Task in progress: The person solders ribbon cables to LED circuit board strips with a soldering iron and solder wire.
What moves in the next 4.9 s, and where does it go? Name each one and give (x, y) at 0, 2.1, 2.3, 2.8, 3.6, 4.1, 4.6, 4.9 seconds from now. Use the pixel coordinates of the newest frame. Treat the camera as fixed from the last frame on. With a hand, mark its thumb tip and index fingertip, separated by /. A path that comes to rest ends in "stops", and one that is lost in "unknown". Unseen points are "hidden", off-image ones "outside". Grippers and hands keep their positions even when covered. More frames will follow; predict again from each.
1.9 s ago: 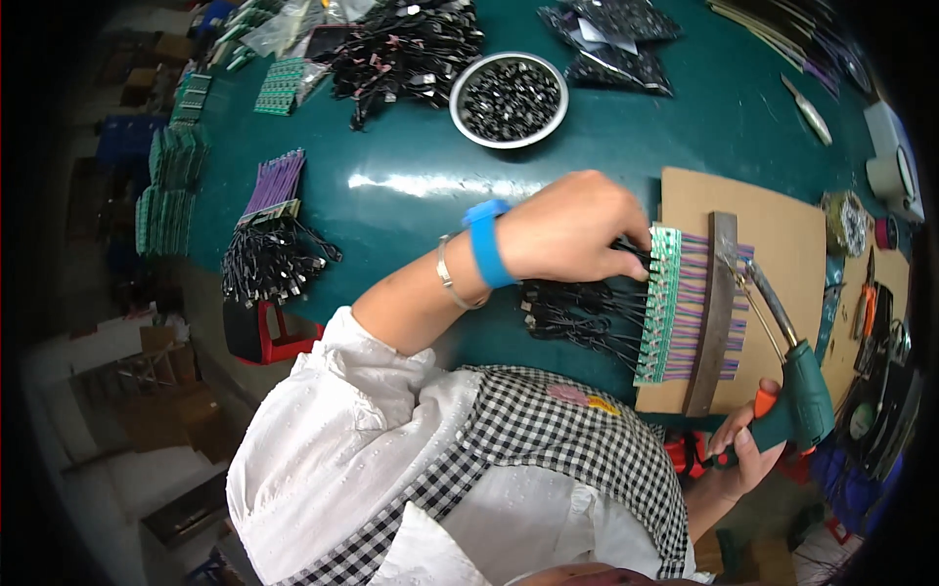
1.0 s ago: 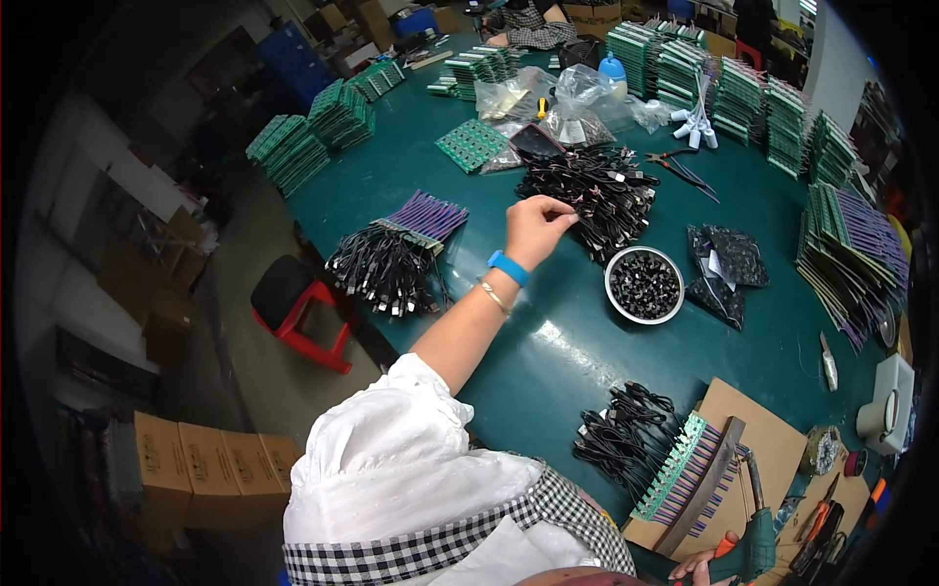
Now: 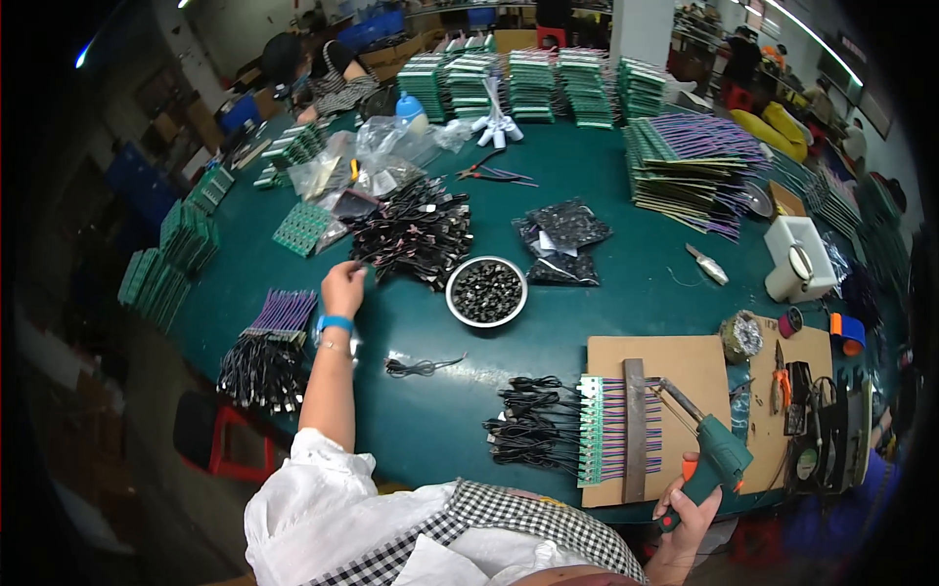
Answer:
green soldering gun: (720, 448) (711, 423) (685, 433) (684, 417) (681, 413) (709, 419) (696, 451) (692, 457)
coiled black USB cable: (359, 268) hidden hidden (575, 433) (572, 437) (569, 375) stops
left hand: (367, 266)/(362, 264) (630, 468)/(626, 469) (611, 470)/(609, 463) (608, 438)/(605, 440) (604, 445)/(603, 443) (593, 385)/(587, 381) (587, 378)/(578, 374) (589, 378)/(579, 375)
right hand: (679, 488)/(696, 455) (643, 460)/(683, 424) (630, 467)/(660, 431) (631, 450)/(646, 428) (625, 447)/(635, 433) (649, 452)/(672, 417) (655, 485)/(674, 449) (649, 492)/(666, 458)

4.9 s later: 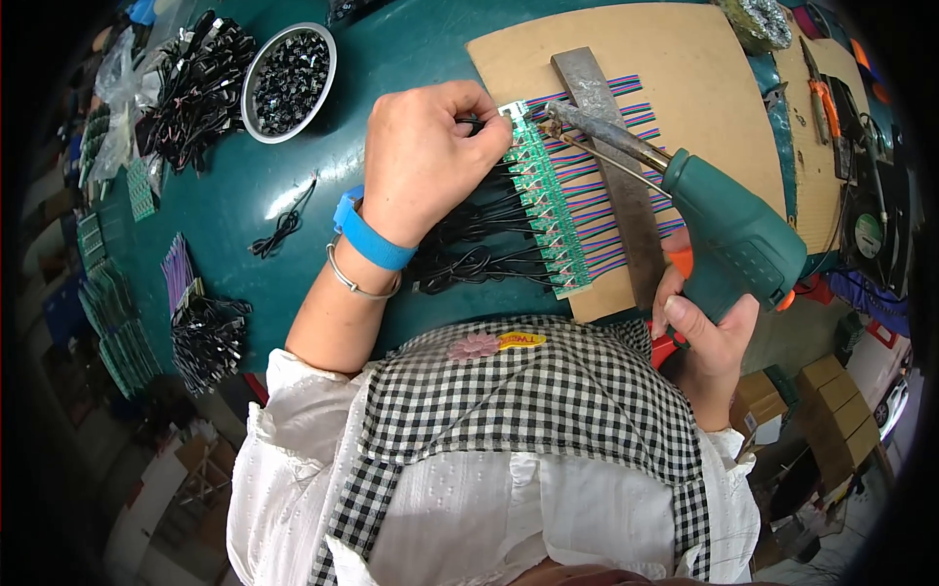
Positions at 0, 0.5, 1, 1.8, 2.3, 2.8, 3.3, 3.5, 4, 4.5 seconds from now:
green soldering gun: (732, 230) (721, 219) (744, 217) (737, 238) (733, 234) (753, 227) (782, 236) (783, 222) (757, 195) (722, 180)
coiled black USB cable: (283, 224) (283, 224) (283, 224) (283, 224) (283, 224) (283, 224) (283, 224) (283, 224) (386, 217) (508, 250)
coiled black USB cable: (468, 120) (467, 120) (465, 122) (472, 134) (481, 135) (481, 138) (474, 159) (436, 156) stops
left hand: (500, 118)/(481, 119) (499, 116)/(483, 120) (501, 116)/(482, 120) (504, 132)/(489, 131) (508, 131)/(494, 130) (508, 131)/(494, 132) (472, 161)/(452, 145) (345, 175)/(330, 168) (405, 195)/(400, 199) (560, 247)/(555, 243)
right hand: (671, 301)/(686, 228) (662, 293)/(677, 232) (691, 291)/(699, 213) (673, 309)/(694, 229) (669, 308)/(686, 234) (691, 296)/(700, 223) (712, 307)/(722, 226) (713, 296)/(722, 210) (657, 285)/(677, 180) (601, 245)/(617, 229)

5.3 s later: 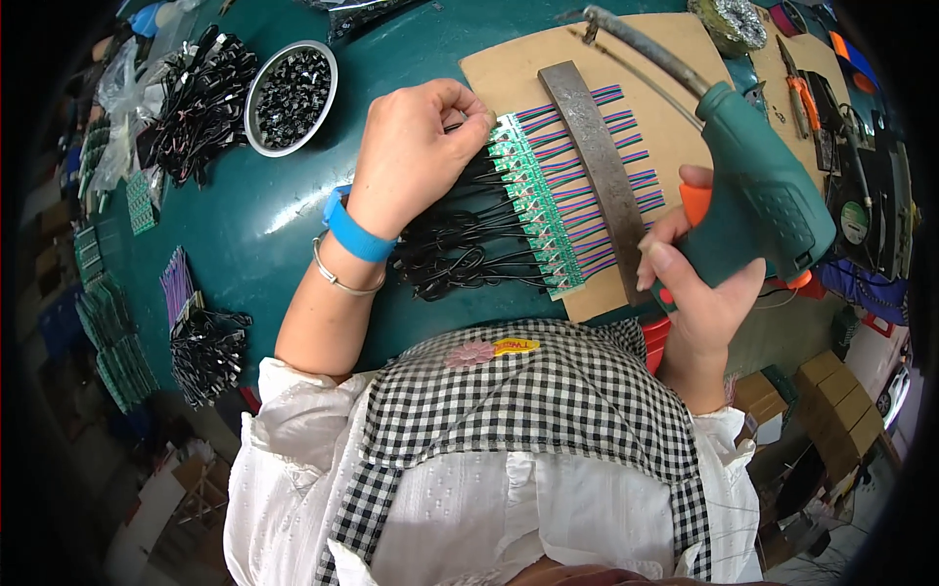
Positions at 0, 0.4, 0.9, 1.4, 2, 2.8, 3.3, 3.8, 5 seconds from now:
green soldering gun: (760, 176) (723, 207) (704, 204) (731, 197) (730, 216) (719, 218) (741, 210) (770, 228) (633, 175)
coiled black USB cable: (452, 129) (460, 132) (466, 134) (466, 130) (461, 131) (471, 131) (473, 130) (414, 163) (466, 110)
left hand: (486, 120)/(473, 117) (487, 122)/(478, 123) (490, 125)/(480, 126) (488, 123)/(481, 125) (490, 131)/(478, 127) (490, 128)/(480, 125) (490, 128)/(482, 127) (436, 160)/(420, 134) (494, 123)/(483, 102)
right hand: (660, 240)/(692, 165) (667, 279)/(683, 206) (648, 279)/(660, 218) (677, 263)/(686, 200) (672, 291)/(688, 216) (662, 284)/(672, 235) (680, 280)/(691, 211) (669, 270)/(720, 198) (608, 222)/(666, 160)

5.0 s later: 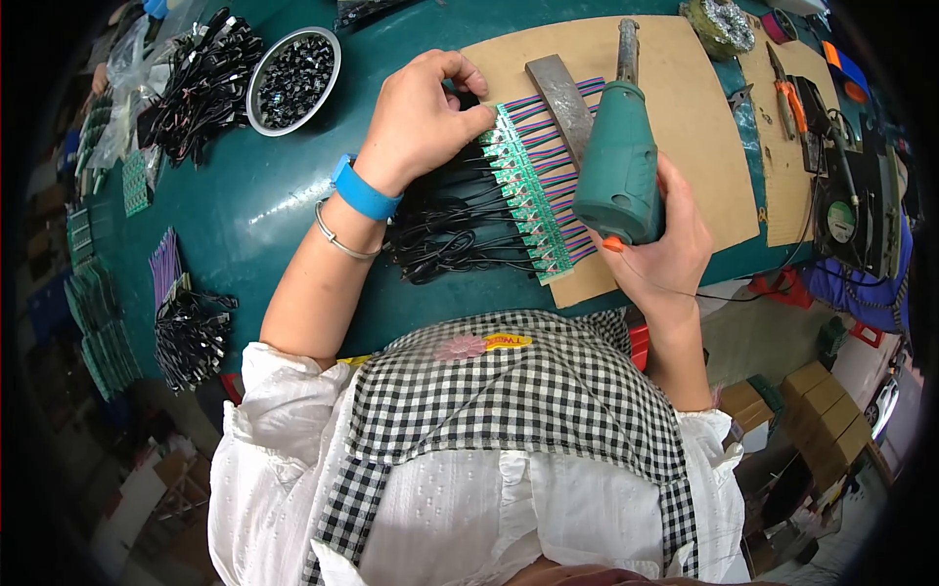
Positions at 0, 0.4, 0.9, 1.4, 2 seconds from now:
green soldering gun: (619, 164) (617, 166) (616, 164) (720, 162) (728, 162)
flat metal bar: (569, 125) (569, 125) (569, 125) (640, 155) (673, 139)
green circuit board strip with ribbon cables: (525, 193) (525, 193) (525, 193) (526, 188) (223, 267)
coiled black USB cable: (461, 100) (458, 102) (443, 124) hidden hidden
left hand: (487, 113)/(478, 93) (486, 114)/(474, 101) (477, 105)/(471, 98) (488, 141)/(486, 134) (186, 232)/(198, 216)
right hand: (595, 210)/(651, 149) (599, 212)/(650, 151) (589, 209)/(648, 150) (640, 193)/(683, 180) (673, 186)/(730, 165)

